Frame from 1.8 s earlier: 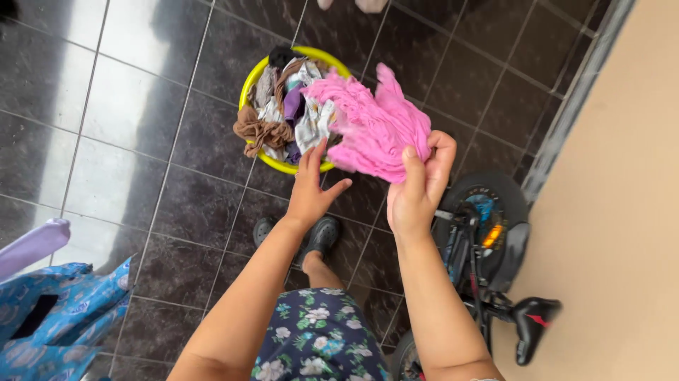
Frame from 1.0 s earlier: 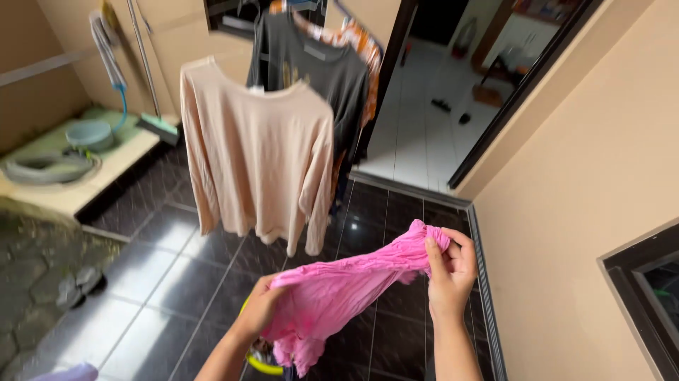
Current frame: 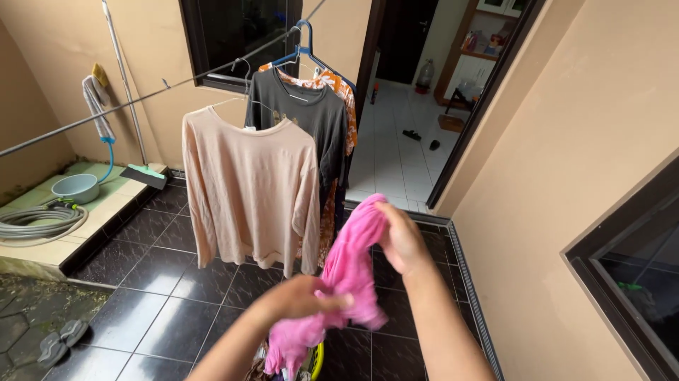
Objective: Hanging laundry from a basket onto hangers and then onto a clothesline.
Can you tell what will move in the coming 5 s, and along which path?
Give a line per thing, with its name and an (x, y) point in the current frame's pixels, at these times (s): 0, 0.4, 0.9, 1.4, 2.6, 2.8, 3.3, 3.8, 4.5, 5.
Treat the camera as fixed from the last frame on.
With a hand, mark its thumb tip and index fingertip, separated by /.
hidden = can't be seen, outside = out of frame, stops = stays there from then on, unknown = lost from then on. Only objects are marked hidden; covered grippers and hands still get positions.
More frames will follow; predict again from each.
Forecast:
pink T-shirt: (342, 277) (333, 284) (307, 293) (291, 291) (324, 303) (320, 310) (314, 295) (332, 272) (296, 316) (306, 286)
left hand: (344, 300)/(324, 301) (319, 244)/(324, 249) (321, 240)/(319, 222) (317, 230)/(320, 219) (306, 222)/(313, 229) (331, 225)/(337, 233) (317, 275)/(295, 245) (290, 255)/(289, 257) (317, 273)/(298, 234) (252, 262)/(247, 260)
right hand: (379, 205)/(369, 210) (326, 245)/(316, 219) (340, 249)/(331, 238) (317, 256)/(310, 253) (350, 277)/(357, 234) (328, 284)/(331, 263) (341, 217)/(331, 213) (374, 198)/(374, 196) (321, 268)/(314, 259) (358, 225)/(359, 217)

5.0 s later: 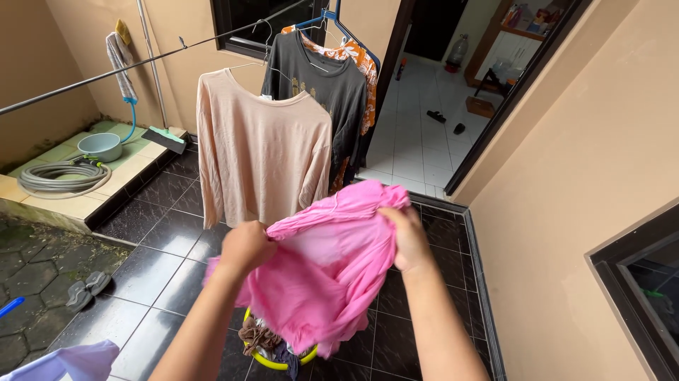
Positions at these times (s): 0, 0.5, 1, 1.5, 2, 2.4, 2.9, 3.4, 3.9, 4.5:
pink T-shirt: (318, 267) (327, 267) (305, 283) (298, 281) (306, 261) (328, 287) (322, 300) (302, 289) (321, 273) (323, 285)
left hand: (267, 237)/(262, 235) (322, 228)/(327, 213) (300, 250)/(319, 239) (273, 253)/(286, 242) (249, 266)/(244, 259) (322, 279)/(318, 265) (309, 219)/(314, 233) (314, 228)/(316, 225) (292, 227)/(301, 226) (303, 254)/(298, 252)
right hand: (377, 211)/(378, 203) (365, 227)/(390, 205) (323, 268)/(316, 247) (318, 258)/(318, 244) (374, 206)/(366, 214) (358, 203)/(352, 209) (358, 226)/(375, 217) (339, 233)/(331, 227) (369, 207)/(359, 204) (361, 211)/(356, 214)

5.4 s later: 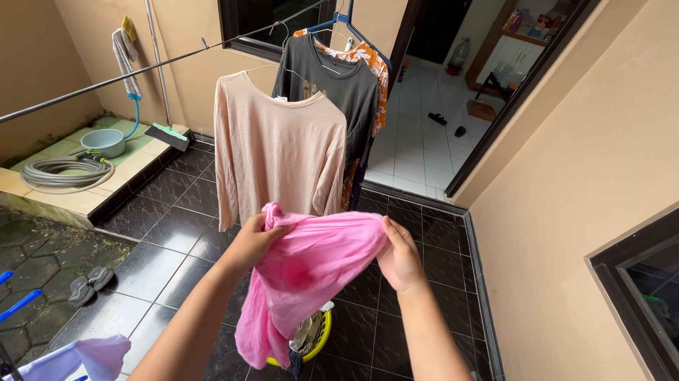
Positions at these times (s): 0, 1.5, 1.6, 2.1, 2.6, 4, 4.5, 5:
pink T-shirt: (302, 270) (327, 284) (327, 284) (337, 269) (331, 285) (254, 273) (258, 309) (321, 374)
left hand: (288, 224)/(292, 222) (320, 218)/(314, 225) (307, 200)/(315, 213) (266, 242)/(290, 206) (348, 233)/(347, 213) (173, 178)/(187, 166) (175, 216)/(188, 209) (320, 355)/(325, 351)
right hand: (387, 215)/(375, 229) (373, 228)/(356, 211) (372, 230)/(344, 215) (403, 205)/(397, 193) (345, 230)/(330, 222) (347, 260)/(347, 267) (359, 284)/(361, 280) (376, 309)/(380, 310)

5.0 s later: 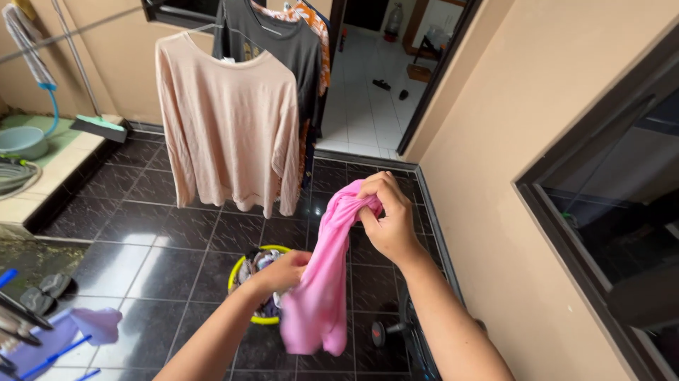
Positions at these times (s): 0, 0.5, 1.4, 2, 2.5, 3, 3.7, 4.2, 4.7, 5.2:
pink T-shirt: (324, 275) (362, 295) (305, 340) (242, 345) (213, 337) (184, 361) outside outside outside (173, 367)
black plastic hanger: hidden hidden hidden hidden hidden hidden hidden (33, 211) (56, 187) (268, 145)
left hand: (318, 274)/(321, 273) (315, 253)/(282, 219) (279, 252)/(309, 263) (195, 268)/(254, 254) (131, 284)/(184, 255) (122, 299)/(177, 279) (162, 333)/(192, 367) (144, 363)/(149, 374) (157, 311)/(162, 321) (217, 281)/(214, 261)
right hand: (361, 202)/(364, 196) (423, 248)/(445, 240) (366, 265)/(392, 255) (319, 253)/(342, 255) (305, 268)/(299, 259) (248, 285)/(250, 275) (56, 231)/(54, 229) (54, 221)/(52, 223) (121, 207)/(120, 208) (293, 197)/(284, 201)

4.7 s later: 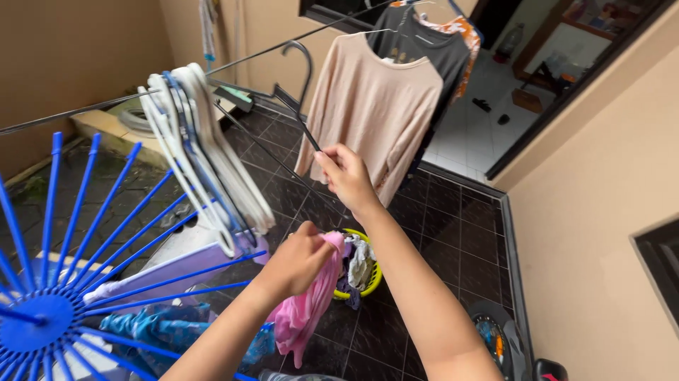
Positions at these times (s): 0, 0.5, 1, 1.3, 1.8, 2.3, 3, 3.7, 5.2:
pink T-shirt: (308, 296) (339, 291) (416, 305) (420, 311) (419, 305) (407, 294) (425, 315) (427, 320) (446, 331)
black plastic hanger: (284, 132) (484, 131) (567, 162) (528, 167) (447, 121) (392, 135) (463, 195) (481, 247) (489, 258)
left hand: (330, 245)/(321, 256) (382, 235)/(381, 218) (423, 266)/(429, 257) (464, 287)/(442, 254) (461, 227)/(462, 217) (441, 233)/(437, 234) (438, 260)/(449, 251) (399, 298)/(402, 294) (401, 244)/(402, 242)
right hand: (320, 158)/(316, 159) (494, 178)/(479, 180) (518, 215)/(499, 215) (509, 225)/(496, 223) (433, 275)/(464, 257) (445, 261)/(460, 247) (492, 257)/(470, 241) (514, 253)/(505, 255) (523, 256)/(522, 261)

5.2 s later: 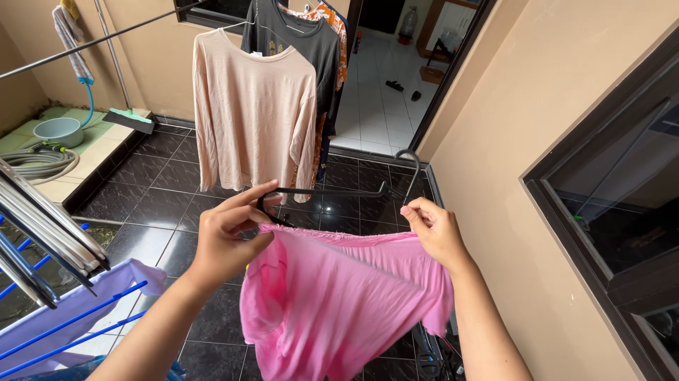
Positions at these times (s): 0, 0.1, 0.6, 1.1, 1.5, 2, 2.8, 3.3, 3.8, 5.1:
pink T-shirt: (337, 300) (337, 299) (325, 294) (328, 282) (322, 288) (329, 302) (352, 272) (371, 241) (348, 196) (250, 118)
black plastic hanger: (366, 220) (365, 219) (369, 219) (375, 224) (355, 230) (358, 224) (373, 194) (407, 164) (365, 110) (245, 68)
left hand: (269, 227)/(267, 224) (266, 230)/(267, 228) (265, 237)/(259, 235) (261, 227)/(260, 223) (269, 208)/(268, 199) (306, 223)/(297, 218) (279, 191)/(278, 191) (261, 165)/(263, 161) (282, 118)/(260, 89) (240, 137)/(227, 126)
right hand: (404, 211)/(407, 216) (404, 209)/(404, 215) (411, 206)/(414, 214) (421, 204)/(430, 217) (391, 219)/(395, 221) (392, 215)/(401, 213) (455, 207)/(464, 213) (495, 192)/(499, 203) (438, 141)/(440, 150) (289, 95)/(293, 103)

